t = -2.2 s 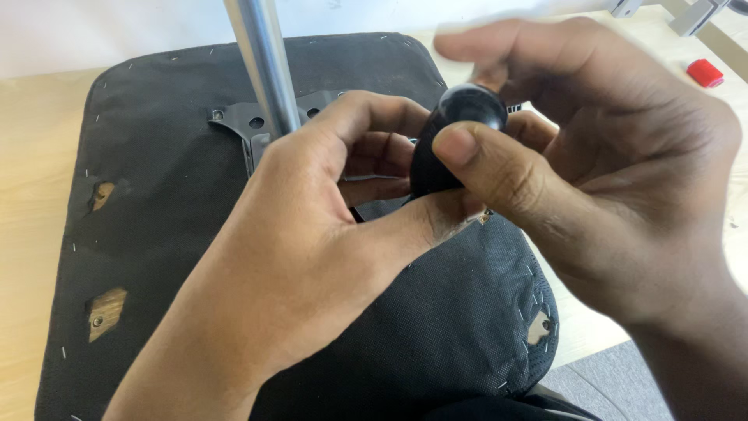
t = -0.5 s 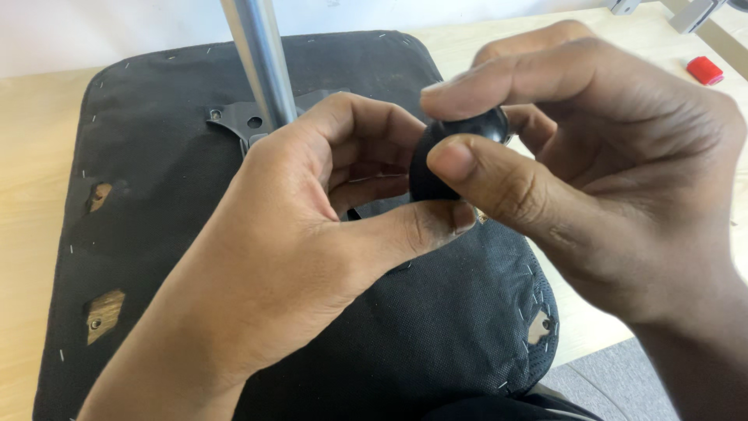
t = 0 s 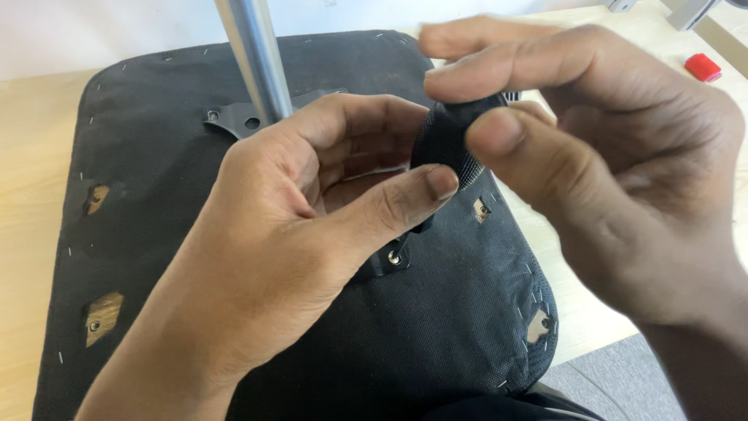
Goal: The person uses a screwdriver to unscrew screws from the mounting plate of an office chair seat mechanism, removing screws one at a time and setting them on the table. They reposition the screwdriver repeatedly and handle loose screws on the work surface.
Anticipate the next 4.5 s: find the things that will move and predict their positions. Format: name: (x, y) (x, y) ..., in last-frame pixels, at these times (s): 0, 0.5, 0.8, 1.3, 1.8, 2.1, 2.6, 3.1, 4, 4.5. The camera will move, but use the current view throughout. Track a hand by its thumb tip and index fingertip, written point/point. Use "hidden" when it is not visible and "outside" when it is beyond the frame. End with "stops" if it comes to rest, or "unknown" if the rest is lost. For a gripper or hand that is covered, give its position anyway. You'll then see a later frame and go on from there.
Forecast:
black-handled screwdriver: (446, 154) (432, 161) (419, 167) (430, 167) (426, 161) (431, 162) (428, 164) (434, 161) (445, 157) (453, 157)
left hand: (452, 179)/(435, 129) (460, 205)/(432, 114) (466, 204)/(411, 126) (467, 207)/(419, 144) (471, 208)/(417, 147) (470, 205)/(425, 123) (475, 206)/(419, 144) (448, 204)/(434, 146) (439, 180)/(437, 129) (448, 196)/(429, 139)
right hand: (484, 128)/(459, 89) (467, 155)/(458, 98) (433, 177)/(433, 101) (439, 191)/(461, 119) (437, 158)/(461, 91) (465, 161)/(474, 110) (460, 159)/(466, 108) (454, 156)/(463, 100) (459, 158)/(466, 84) (497, 153)/(489, 92)

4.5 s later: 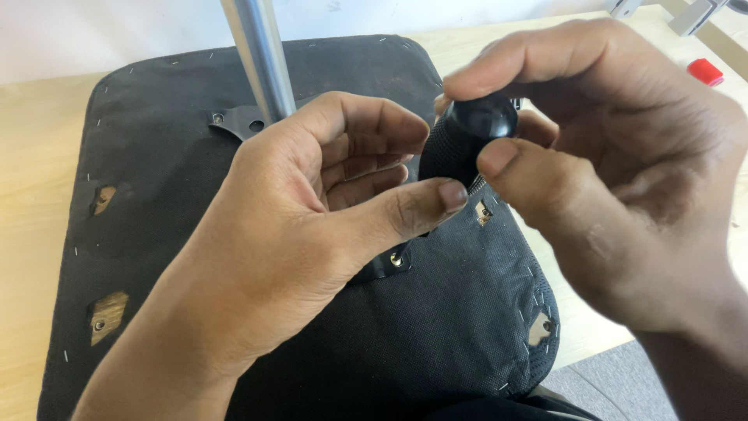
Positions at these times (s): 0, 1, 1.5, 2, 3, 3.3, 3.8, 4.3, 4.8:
black-handled screwdriver: (451, 159) (439, 157) (436, 157) (437, 160) (451, 166) (440, 158) stops
left hand: (446, 198)/(429, 142) (444, 193)/(434, 135) (442, 188)/(436, 132) (441, 186)/(437, 129) (442, 191)/(428, 124) (444, 194)/(435, 130) stops
right hand: (495, 156)/(486, 96) (465, 161)/(463, 96) (457, 162)/(456, 95) (448, 163)/(449, 98) (463, 140)/(451, 108) (467, 138)/(468, 46) (490, 139)/(473, 84) (493, 142)/(484, 78) (457, 161)/(463, 95)

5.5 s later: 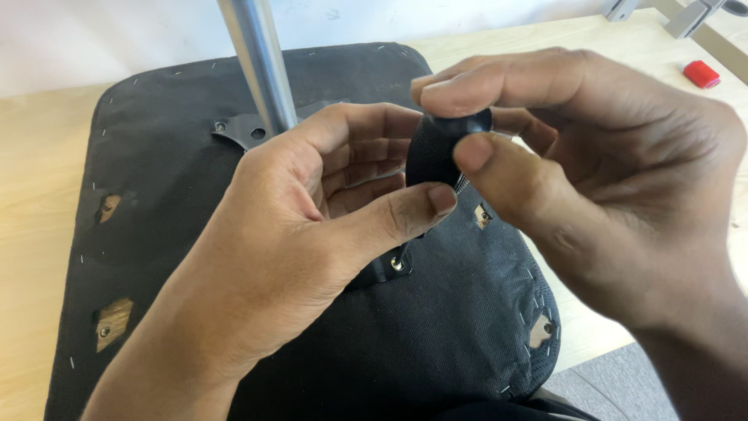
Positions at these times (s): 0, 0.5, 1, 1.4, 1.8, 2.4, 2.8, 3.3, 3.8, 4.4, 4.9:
left hand: (440, 199)/(431, 136) (442, 200)/(430, 132) (437, 205)/(431, 132) (439, 206)/(429, 130) (439, 204)/(429, 129) (436, 209)/(426, 127) (438, 203)/(424, 128) (403, 195)/(424, 130) (387, 174)/(417, 123) (385, 174)/(415, 123) (401, 174)/(421, 131)
right hand: (473, 158)/(465, 110) (466, 167)/(460, 112) (475, 152)/(468, 114) (466, 156)/(472, 97) (449, 154)/(464, 111) (452, 164)/(451, 112) (453, 162)/(453, 103) (463, 144)/(458, 100) (502, 107)/(480, 95) (492, 112)/(471, 84) (476, 139)/(461, 94)

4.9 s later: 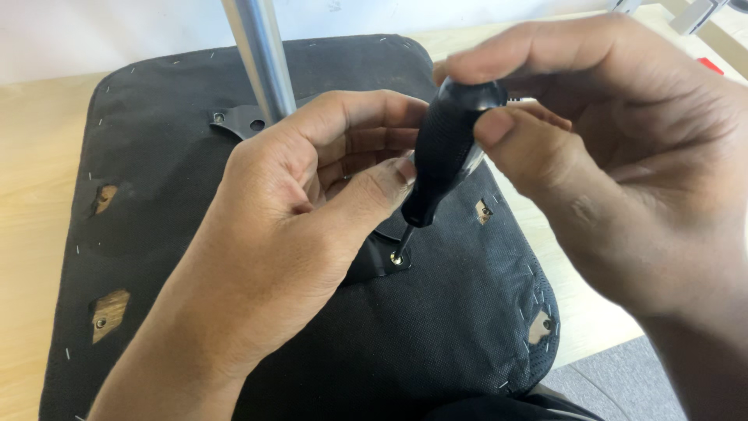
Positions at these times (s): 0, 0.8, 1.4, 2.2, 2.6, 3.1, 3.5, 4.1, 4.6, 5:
left hand: (411, 166)/(432, 124) (408, 165)/(428, 126) (413, 166)/(432, 129) (419, 171)/(430, 128) (420, 166)/(430, 126) (414, 159)/(422, 123) (420, 151)/(429, 126) (429, 168)/(424, 134) (461, 203)/(437, 134) (459, 204)/(459, 145)
right hand: (490, 132)/(476, 85) (461, 133)/(464, 89) (475, 134)/(472, 100) (469, 113)/(459, 78) (480, 122)/(466, 95) (478, 102)/(476, 66) (489, 117)/(468, 83) (483, 127)/(474, 78) (492, 140)/(470, 101) (484, 141)/(463, 98)

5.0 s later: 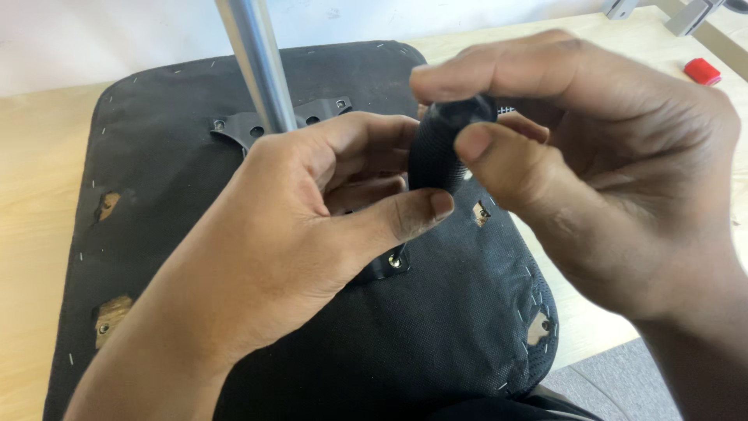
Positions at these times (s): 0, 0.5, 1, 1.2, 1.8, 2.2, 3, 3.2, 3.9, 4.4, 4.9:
black-handled screwdriver: (439, 159) (441, 160) (433, 163) (431, 155) (424, 161) (422, 161) (415, 163) (414, 168) stops
left hand: (449, 207)/(450, 147) (448, 208)/(439, 169) (435, 211)/(440, 170) (433, 203)/(446, 139) (417, 182)/(442, 126) (412, 191)/(426, 119) (430, 202)/(437, 160) (445, 212)/(425, 144) (435, 204)/(451, 151) (440, 202)/(425, 148) (435, 206)/(430, 156)
right hand: (472, 143)/(451, 102) (453, 126)/(442, 92) (451, 131)/(445, 105) (460, 133)/(453, 80) (452, 141)/(448, 92) (435, 154)/(438, 103) (439, 170)/(438, 90) (427, 166)/(428, 102) (435, 144)/(441, 89) (424, 148)/(425, 95) (422, 157)/(417, 110)

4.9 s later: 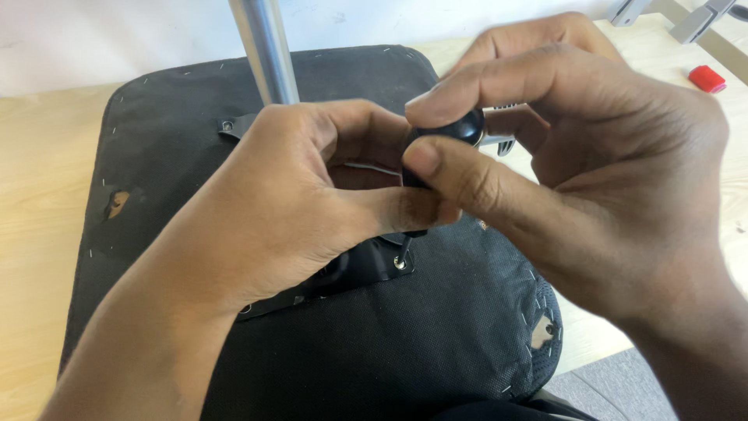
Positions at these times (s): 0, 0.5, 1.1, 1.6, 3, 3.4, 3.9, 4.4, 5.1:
black-handled screwdriver: (427, 168) (448, 161) (462, 159) (446, 154) (434, 164) (439, 158) (423, 160) (427, 160) (446, 158)
left hand: (440, 206)/(436, 159) (438, 194)/(437, 136) (441, 190)/(451, 147) (449, 195)/(454, 129) (464, 198)/(452, 141) (486, 196)/(429, 126) (487, 201)/(408, 139) (486, 197)/(422, 144) (472, 210)/(431, 157)
right hand: (428, 158)/(425, 113) (464, 125)/(451, 107) (549, 130)/(455, 62) (493, 119)/(451, 92) (444, 151)/(445, 112) (473, 134)/(458, 98) (460, 149)/(454, 106) (455, 147)/(460, 101) (473, 138)/(464, 82)

